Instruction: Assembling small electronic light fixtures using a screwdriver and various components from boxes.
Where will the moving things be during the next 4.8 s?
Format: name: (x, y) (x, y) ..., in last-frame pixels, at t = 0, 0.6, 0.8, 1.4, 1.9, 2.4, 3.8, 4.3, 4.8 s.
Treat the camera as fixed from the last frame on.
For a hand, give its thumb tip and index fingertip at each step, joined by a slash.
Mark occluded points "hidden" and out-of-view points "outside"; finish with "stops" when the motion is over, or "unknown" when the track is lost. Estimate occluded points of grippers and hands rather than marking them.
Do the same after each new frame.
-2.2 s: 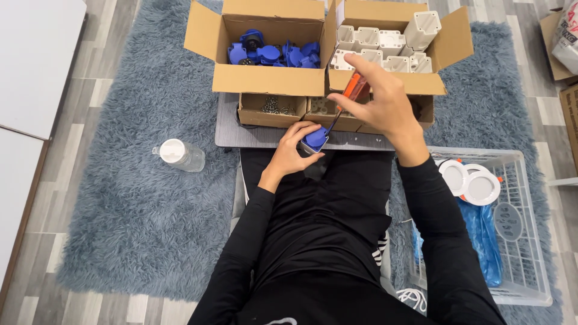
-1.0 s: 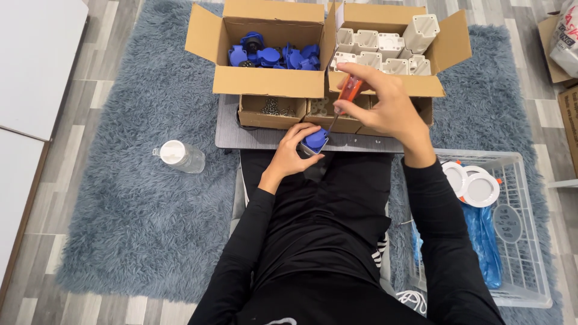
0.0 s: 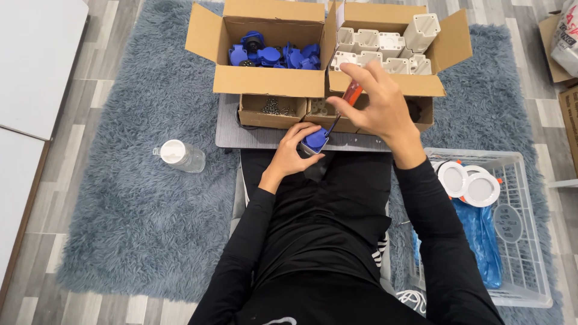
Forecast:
orange-handled screwdriver: (348, 99) (346, 99) (346, 99) (345, 100) (344, 102) (347, 97) (318, 105) (342, 100) (349, 98)
left hand: (322, 157)/(320, 129) (323, 157)/(320, 128) (323, 157)/(320, 128) (323, 157)/(320, 128) (323, 158)/(319, 128) (330, 154)/(319, 129) (315, 137)/(303, 124) (285, 111)/(279, 96) (280, 107)/(281, 102)
right hand: (333, 99)/(340, 67) (329, 101)/(338, 65) (332, 102)/(334, 67) (331, 106)/(333, 68) (340, 111)/(337, 74) (333, 92)/(351, 60) (317, 106)/(328, 92) (344, 98)/(364, 82) (363, 95)/(384, 83)

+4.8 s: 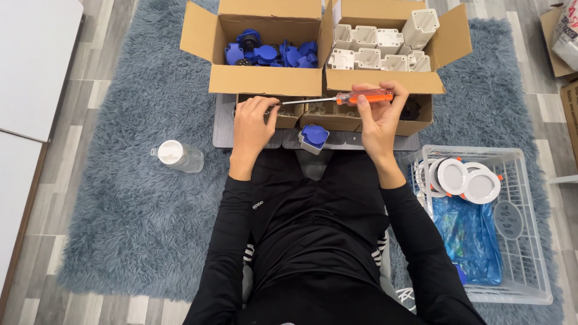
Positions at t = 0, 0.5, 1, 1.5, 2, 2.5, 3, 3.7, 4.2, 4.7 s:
orange-handled screwdriver: (348, 98) (354, 98) (366, 99) (378, 97) (395, 95) (366, 93) (353, 93) stops
small metal screw: hidden (278, 105) (284, 110) (296, 122) (336, 135) (327, 130) hidden hidden hidden hidden
left hand: (277, 108)/(279, 103) (277, 104)/(280, 102) (281, 113)/(284, 110) (298, 126)/(297, 118) (323, 156)/(319, 125) (324, 152)/(319, 127) stops
right hand: (363, 96)/(384, 83) (371, 95)/(392, 82) (388, 94)/(411, 80) (394, 94)/(427, 66) (402, 86)/(437, 52) (368, 91)/(386, 56) (348, 98)/(359, 59) (353, 105)/(352, 57) (343, 95)/(353, 53) (337, 95)/(349, 58)

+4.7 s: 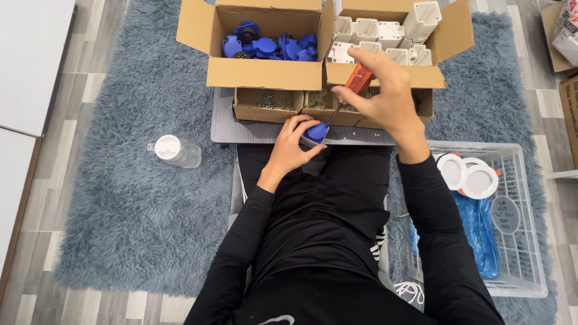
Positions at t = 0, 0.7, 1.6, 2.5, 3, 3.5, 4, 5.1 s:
right hand: (338, 88)/(351, 50) (337, 90)/(351, 50) (339, 92)/(347, 52) (354, 101)/(346, 55) (333, 92)/(352, 53) (344, 98)/(350, 57) (347, 99)/(347, 55) (341, 91)/(353, 56)

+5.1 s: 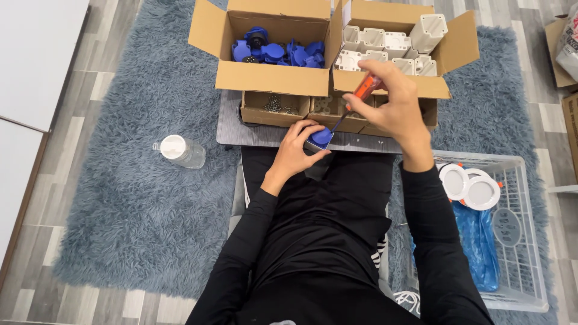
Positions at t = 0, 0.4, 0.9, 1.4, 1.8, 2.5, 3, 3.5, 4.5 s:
orange-handled screwdriver: (358, 97) (355, 98) (358, 99) (357, 98) (358, 102) (364, 99) (322, 102) (329, 99) (353, 97)
left hand: (327, 152)/(323, 128) (326, 152)/(322, 127) (327, 152)/(322, 128) (328, 152)/(323, 127) (328, 152)/(323, 128) (327, 151)/(322, 127) (330, 152)/(325, 127) (293, 116)/(286, 99) (281, 102)/(282, 97)
right hand: (347, 97)/(361, 63) (360, 105)/(353, 64) (340, 96)/(362, 62) (351, 103)/(356, 67) (348, 100)/(355, 66) (361, 91)/(381, 56) (317, 106)/(328, 89) (329, 102)/(344, 86) (369, 94)/(391, 80)

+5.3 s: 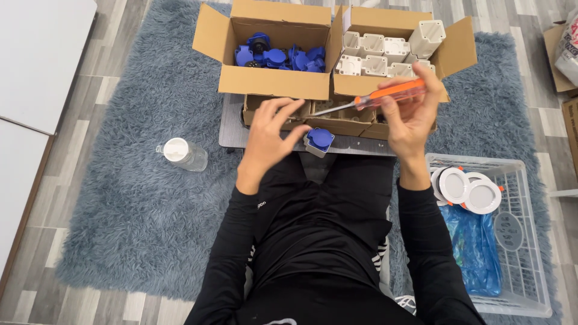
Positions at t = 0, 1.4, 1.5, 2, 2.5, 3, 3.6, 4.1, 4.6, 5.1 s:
orange-handled screwdriver: (372, 99) (292, 106) (294, 105) (301, 104) (304, 103) (311, 103) (317, 103) stops
small metal screw: (306, 116) (309, 136) (310, 135) hidden hidden hidden hidden hidden hidden hidden
left hand: (310, 127)/(305, 102) (296, 110)/(278, 75) (297, 109)/(279, 74) (304, 110)/(294, 75) (309, 113)/(298, 77) (319, 114)/(312, 77) (327, 107)/(328, 80) (331, 109)/(329, 82) (329, 107)/(328, 80) (322, 103)/(328, 77)
right hand: (381, 95)/(414, 64) (316, 148)/(323, 135) stops

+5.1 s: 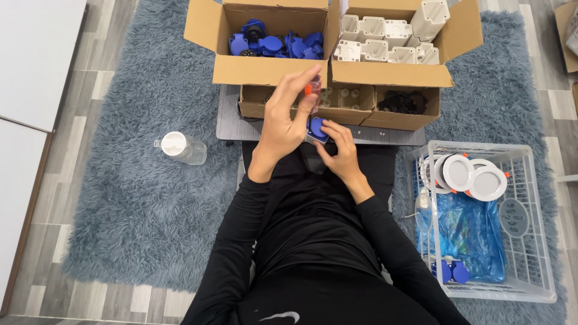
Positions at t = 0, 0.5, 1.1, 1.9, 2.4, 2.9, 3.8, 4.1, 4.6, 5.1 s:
left hand: (317, 95)/(322, 67) (313, 93)/(324, 67) (323, 97)/(320, 69) (326, 101)/(322, 71) (325, 102)/(325, 71) (323, 100)/(327, 72) (327, 104)/(328, 74) stops

